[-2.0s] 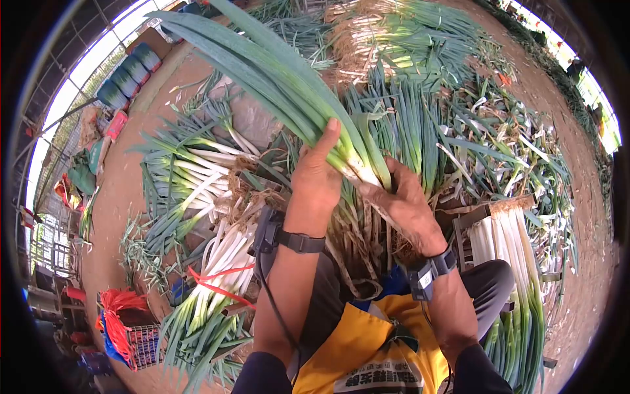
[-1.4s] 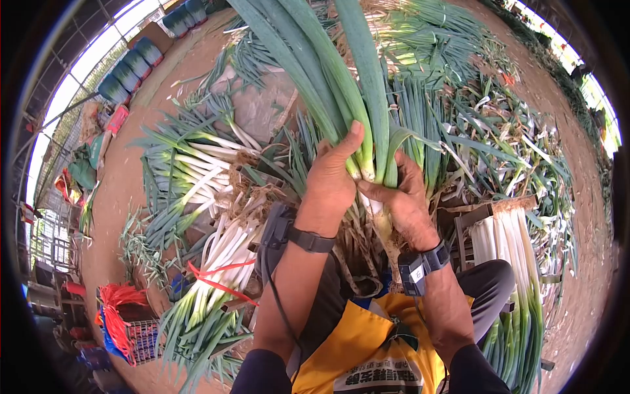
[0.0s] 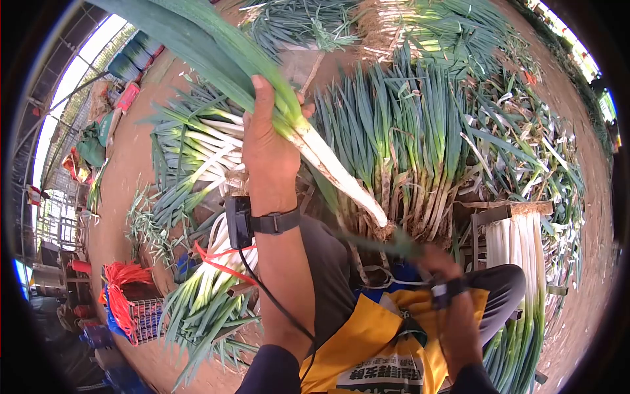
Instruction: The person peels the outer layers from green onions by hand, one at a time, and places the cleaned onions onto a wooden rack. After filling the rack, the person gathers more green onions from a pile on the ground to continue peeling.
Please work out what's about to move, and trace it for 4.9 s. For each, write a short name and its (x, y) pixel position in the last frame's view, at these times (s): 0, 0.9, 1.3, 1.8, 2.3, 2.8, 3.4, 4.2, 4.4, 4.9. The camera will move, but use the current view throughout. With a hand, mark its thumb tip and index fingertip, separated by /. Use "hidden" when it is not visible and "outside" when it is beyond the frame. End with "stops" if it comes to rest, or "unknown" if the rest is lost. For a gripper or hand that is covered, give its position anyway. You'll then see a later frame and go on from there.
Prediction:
bunch of thick green onions: (291, 126) (373, 151) (379, 163) (385, 170) (408, 145) (355, 136) (325, 130) (352, 143) (387, 159) (395, 153)
left hand: (255, 80)/(277, 82) (348, 86)/(380, 104) (349, 93)/(394, 118) (356, 103)/(402, 130) (363, 98)/(417, 96) (344, 91)/(350, 96) (324, 80)/(327, 81) (300, 81)/(362, 75) (349, 88)/(407, 91) (381, 94)/(411, 92)
right hand: (411, 259)/(417, 257) (399, 228)/(400, 213) (409, 228)/(408, 224) (409, 219)/(409, 214) (450, 204)/(442, 201) (460, 217)/(451, 227) (399, 266)/(400, 264) (477, 183)/(479, 166) (406, 179)/(419, 148) (434, 182)/(433, 176)

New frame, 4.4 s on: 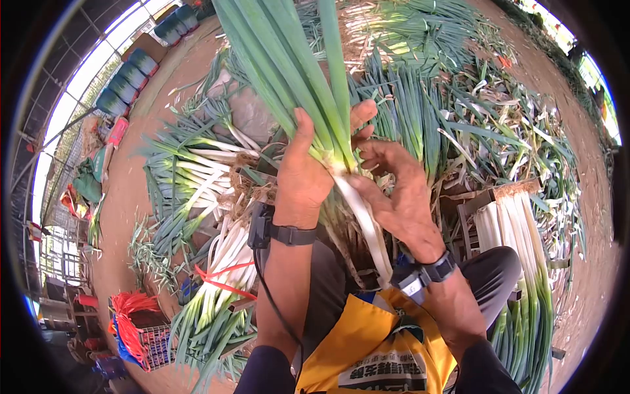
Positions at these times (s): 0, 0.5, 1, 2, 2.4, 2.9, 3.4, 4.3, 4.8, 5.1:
bunch of thick green onions: (337, 163) (346, 157) (310, 153) (294, 162) (293, 169) (255, 171) (288, 146) (291, 152) (256, 156) (281, 153)
left hand: (293, 109)/(349, 99) (321, 108)/(356, 100) (252, 111)/(292, 92) (227, 123)/(272, 112) (238, 121)/(273, 116) (203, 132)/(210, 135) (215, 140)/(256, 112) (250, 125)/(266, 127) (216, 131)/(230, 138) (254, 119)/(259, 129)
right hand: (358, 178)/(365, 149) (388, 177)/(385, 171) (461, 228)/(456, 241) (374, 237)/(371, 228) (383, 239)/(378, 237) (426, 249)/(427, 251) (369, 245)/(365, 221) (444, 219)/(453, 218) (454, 246)/(456, 236) (420, 210)/(430, 180)

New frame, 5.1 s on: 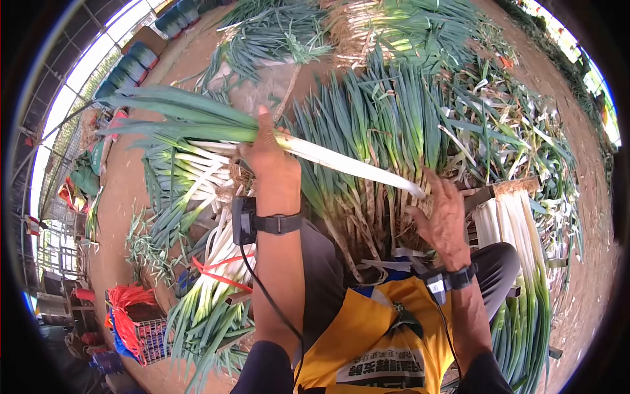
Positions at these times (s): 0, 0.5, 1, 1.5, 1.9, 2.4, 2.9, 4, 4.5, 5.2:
bunch of thick green onions: (283, 142) (316, 133) (330, 134) (330, 139) (310, 138) (309, 143) (278, 133) (234, 139) (376, 126) hidden
left hand: (257, 107)/(261, 118) (260, 96)/(290, 86) (283, 96)/(308, 83) (281, 96)/(311, 83) (258, 104)/(287, 90) (256, 98)/(285, 88) (215, 114)/(240, 91) (187, 125)/(203, 106) (321, 102)/(359, 85) (460, 166)/(462, 186)
right hand: (422, 203)/(432, 172) (413, 238)/(412, 236) (366, 189)/(374, 165) (360, 182)/(364, 176) (393, 221)/(404, 218) (396, 283)/(393, 276) (450, 203)/(449, 190) (438, 260)/(441, 256) (425, 160)/(415, 137) unknown

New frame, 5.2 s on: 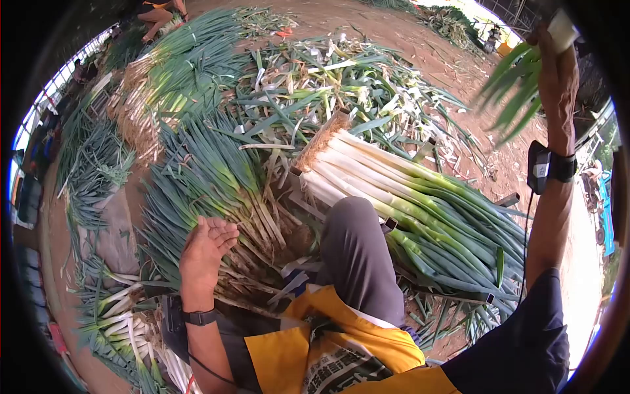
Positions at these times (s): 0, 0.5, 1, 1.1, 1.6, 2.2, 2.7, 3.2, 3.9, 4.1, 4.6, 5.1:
bunch of thick green onions: (551, 39) (423, 176) (414, 170) (416, 170) (421, 168) (420, 171) (405, 173) (405, 173) hidden hidden hidden hidden
green onion with curved white stalk: hidden hidden hidden hidden hidden hidden hidden hidden (215, 266) (192, 255) (176, 232) (137, 220)
thin green onion: hidden hidden hidden hidden hidden hidden hidden hidden hidden (188, 274) (180, 260) (133, 253)
left hand: (198, 218)/(220, 225) (227, 218)/(239, 228) (304, 184)/(307, 190) (330, 172)/(328, 171) (370, 169)/(363, 144) (376, 167)/(359, 142) (255, 192)/(249, 189) (129, 231)/(146, 229) (107, 255)/(126, 253) (110, 253)/(126, 250) (110, 257)/(128, 255) (114, 248)/(140, 240)
right hand: (542, 32)/(539, 26) (420, 186)/(425, 173) (398, 176)/(402, 167) (398, 175)/(402, 166) (421, 184)/(423, 162) (428, 186)/(431, 167) (425, 183)/(424, 164) (244, 260)/(249, 257) (237, 287)/(245, 280) (223, 275)/(229, 265) (231, 254)/(225, 243) (202, 278)/(194, 261)

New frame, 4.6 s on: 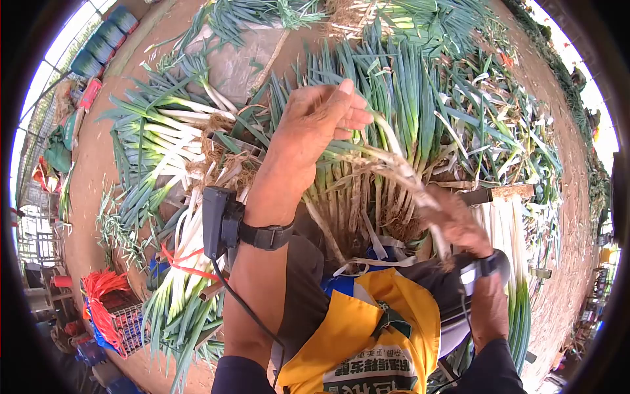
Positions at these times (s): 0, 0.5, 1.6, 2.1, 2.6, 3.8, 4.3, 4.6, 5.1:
green onion with curved white stalk: (388, 133) (415, 93) (388, 111) (349, 127) (302, 97) (337, 76) (356, 76) (345, 83) (278, 78)
thin green onion: (359, 158) (365, 109) (330, 116) (320, 127) (275, 114) (334, 124) (346, 121) (347, 131) (290, 121)
left hand: (353, 82)/(361, 104) (349, 77)/(365, 102) (346, 86)/(351, 99) (336, 87)/(343, 97) (261, 67)/(275, 68) (294, 63)/(342, 66) (309, 65)/(360, 69) (305, 72)/(349, 75) (226, 78)/(261, 71)
right hand: (432, 216)/(423, 195) (432, 229)/(433, 202) (424, 215)/(422, 199) (427, 235)/(422, 229) (501, 208)/(504, 198) (371, 164)/(367, 155) (369, 181)/(382, 173) (368, 188)/(384, 178) (502, 177)/(504, 171)

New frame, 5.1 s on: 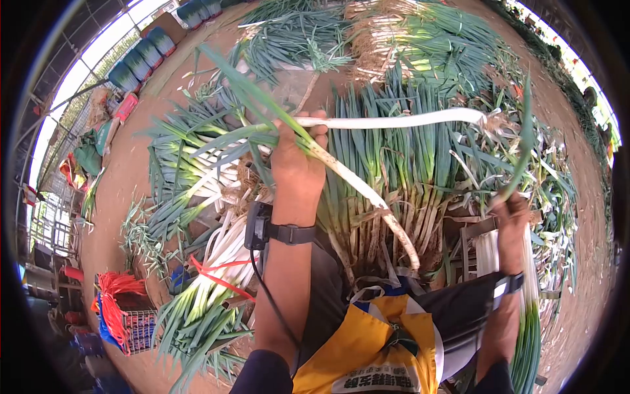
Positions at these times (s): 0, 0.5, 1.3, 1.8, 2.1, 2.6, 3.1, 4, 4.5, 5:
green onion with curved white stalk: (315, 122) (340, 133) (357, 153) (359, 155) (358, 154) (367, 161) (309, 134) (341, 149) (348, 148) (360, 155)
thin green onion: (323, 156) (343, 164) (351, 176) (353, 180) (357, 185) (367, 190) (319, 171) (345, 179) (353, 184) (361, 194)
left hand: (277, 118)/(303, 116) (296, 127)/(322, 127) (329, 123)/(336, 139) (331, 127)/(341, 142) (330, 127)/(338, 139) (342, 133)/(348, 146) (271, 112)/(281, 123) (314, 111)/(326, 119) (332, 113)/(343, 123) (348, 120)/(360, 132)
right hand: (495, 199)/(497, 193) (393, 224)/(408, 196) (389, 219)/(394, 217) (394, 233)/(391, 233) (394, 242)/(391, 232) (407, 248)/(403, 242) (428, 284)/(428, 282) (385, 222)/(380, 211) (382, 233)/(381, 220) (384, 243)/(382, 232)

